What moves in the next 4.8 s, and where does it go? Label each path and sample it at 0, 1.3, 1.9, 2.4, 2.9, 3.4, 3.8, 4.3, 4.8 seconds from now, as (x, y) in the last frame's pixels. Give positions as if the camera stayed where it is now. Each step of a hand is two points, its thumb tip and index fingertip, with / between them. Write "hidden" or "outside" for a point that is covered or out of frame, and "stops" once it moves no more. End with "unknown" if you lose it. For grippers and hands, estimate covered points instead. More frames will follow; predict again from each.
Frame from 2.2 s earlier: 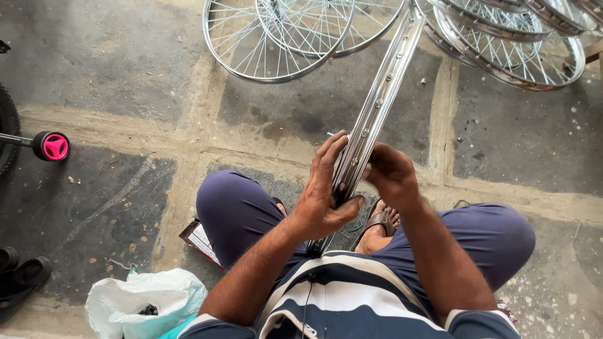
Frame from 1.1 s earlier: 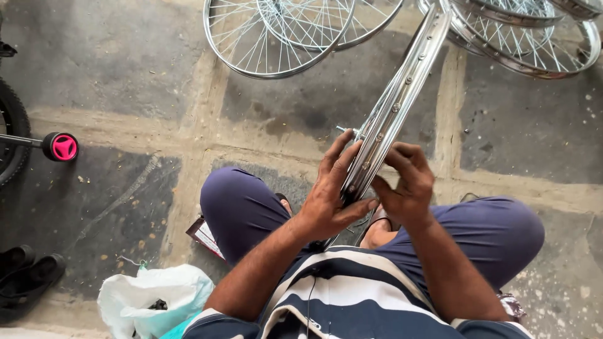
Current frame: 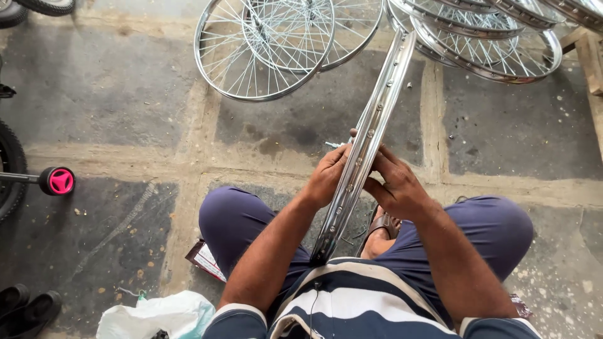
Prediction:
left hand: (349, 149)/(367, 152) (345, 169)/(363, 163) (346, 163)/(363, 159) (346, 164)/(363, 161) (346, 165)/(366, 164) (372, 188)/(356, 120) (351, 201)/(335, 142) (368, 205)/(342, 146) (365, 207)/(342, 150)
right hand: (363, 182)/(358, 147) (355, 161)/(364, 152) (352, 160)/(367, 154) (356, 171)/(359, 152) (352, 184)/(346, 157) (368, 171)/(359, 162) (359, 176)/(361, 161) (348, 170)/(362, 161) (369, 177)/(355, 162)

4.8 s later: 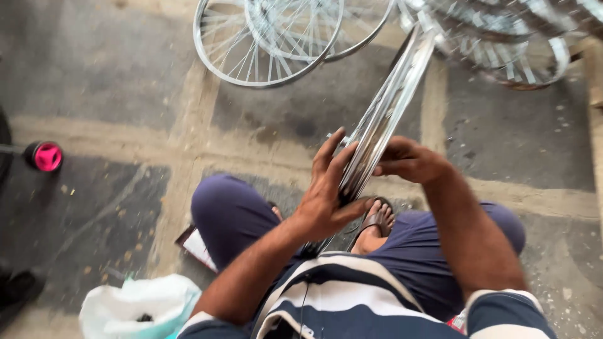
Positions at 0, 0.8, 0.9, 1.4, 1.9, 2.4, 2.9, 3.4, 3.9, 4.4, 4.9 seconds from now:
chrome spoked bicycle wheel: (375, 135) (373, 132) (376, 127) (379, 129) (381, 128) (363, 138) (377, 137) (380, 142) (383, 141) (383, 141) (379, 137)
left hand: (370, 204)/(351, 144) (364, 204)/(347, 145) (366, 205)/(349, 145) (366, 209)/(349, 152) (357, 207)/(350, 152) (349, 148)/(365, 153) (354, 155)/(372, 154) (359, 159)/(375, 160) (358, 162)/(375, 157) (357, 160)/(373, 157) (373, 182)/(362, 121)
right hand: (374, 173)/(360, 157) (360, 178)/(355, 151) (371, 177)/(357, 157) (376, 163)/(372, 151) (372, 161)/(379, 134) (355, 172)/(355, 141) (361, 170)/(361, 141) (368, 179)/(369, 149) (363, 184)/(360, 152) (365, 181)/(369, 148) (363, 173)/(372, 148)

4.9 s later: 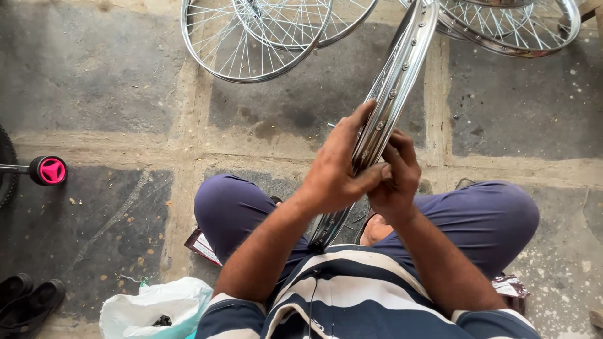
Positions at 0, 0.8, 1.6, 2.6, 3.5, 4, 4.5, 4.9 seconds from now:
left hand: (376, 170)/(361, 107) (361, 198)/(349, 141) (375, 207)/(346, 140) (377, 202)/(346, 135) (378, 202)/(349, 139) (375, 200)/(349, 137) (378, 208)/(352, 142) (380, 212)/(355, 145)
right hand: (366, 161)/(373, 134) (374, 158)/(367, 144) (370, 167)/(356, 142) (356, 152)/(375, 140) (353, 150)/(350, 131) (363, 157)/(362, 136) (383, 169)/(377, 143) (363, 161)/(370, 146)

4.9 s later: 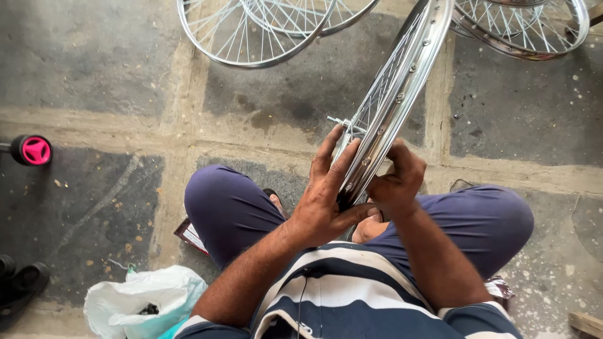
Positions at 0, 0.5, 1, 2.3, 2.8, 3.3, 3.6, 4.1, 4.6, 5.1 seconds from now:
small metal spoke wrench: (385, 168) hidden hidden (388, 148) (385, 155) (383, 161) (381, 157) (386, 164) (392, 171) (395, 167)
left hand: (376, 211)/(354, 142) (372, 209)/(350, 141) (369, 207)/(347, 144) (349, 137)/(365, 127) (348, 128)/(366, 128) (352, 139)/(368, 150) (342, 149)/(362, 139) (347, 139)/(364, 138) (353, 153)/(363, 146) (349, 153)/(369, 146)
right hand: (360, 158)/(368, 142) (356, 168)/(351, 144) (370, 151)/(364, 138) (355, 140)/(369, 121) (357, 142)/(365, 122) (364, 167)/(358, 136) (351, 150)/(362, 136) (342, 155)/(355, 140) (366, 180)/(364, 145) (373, 164)/(381, 149)

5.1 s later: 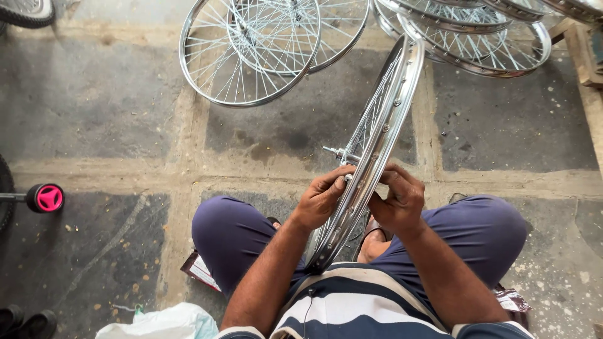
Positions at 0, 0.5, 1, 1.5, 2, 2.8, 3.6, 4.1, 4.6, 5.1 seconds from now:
chrome spoked bicycle wheel: (373, 153) (361, 156) (369, 146) (370, 148) (370, 148) (357, 146) (353, 144) stops
small metal spoke wrench: (381, 189) (366, 193) (377, 185) (369, 187) (373, 186) (365, 180) (363, 183) hidden hidden hidden
left hand: (338, 180)/(356, 172) (340, 172)/(358, 178) (339, 176)/(358, 168) (336, 172)/(351, 170) (342, 171)/(360, 165) (348, 214)/(331, 155) (349, 219)/(328, 161) (346, 215)/(328, 159) (347, 221)/(328, 165) (348, 220)/(326, 166)
right hand: (361, 188)/(366, 174) (351, 196)/(345, 167) (357, 190)/(352, 159) (337, 178)/(354, 168) (354, 193)/(346, 165) (355, 190)/(368, 172) (336, 178)/(351, 173) (344, 176)/(351, 159) (333, 183)/(329, 163) (350, 183)/(349, 164)

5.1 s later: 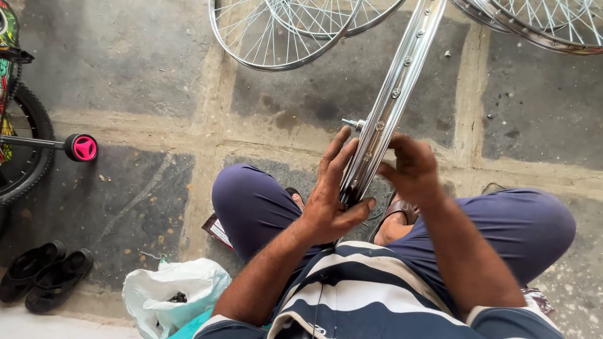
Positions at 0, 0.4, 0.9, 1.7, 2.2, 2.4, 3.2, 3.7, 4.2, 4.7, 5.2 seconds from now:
chrome spoked bicycle wheel: (384, 115) (390, 119) (400, 118) (391, 118) (391, 118) (391, 121) (394, 121) (400, 122) (403, 120) (404, 119) (393, 123)
small metal spoke wrench: hidden hidden hidden (400, 142) (401, 142) (403, 152) (401, 154) (404, 155) (407, 157) (410, 162) (404, 142)
left hand: (369, 201)/(351, 141) (369, 207)/(355, 147) (349, 144)/(363, 119) (361, 139)/(381, 125) (361, 137)/(379, 122) (375, 130)/(393, 130) (370, 132)/(390, 132) (375, 137)/(393, 131) (366, 149)/(385, 133) (355, 125)/(378, 101) (398, 171)/(377, 96)
right hand: (377, 160)/(378, 140) (395, 142)/(397, 127) (384, 140)/(401, 121) (363, 144)/(381, 115) (368, 135)/(388, 110) (382, 158)/(382, 122) (372, 148)/(372, 124) (388, 167)/(390, 126) (371, 149)/(390, 129) (397, 149)/(399, 133) (406, 145)/(403, 130)

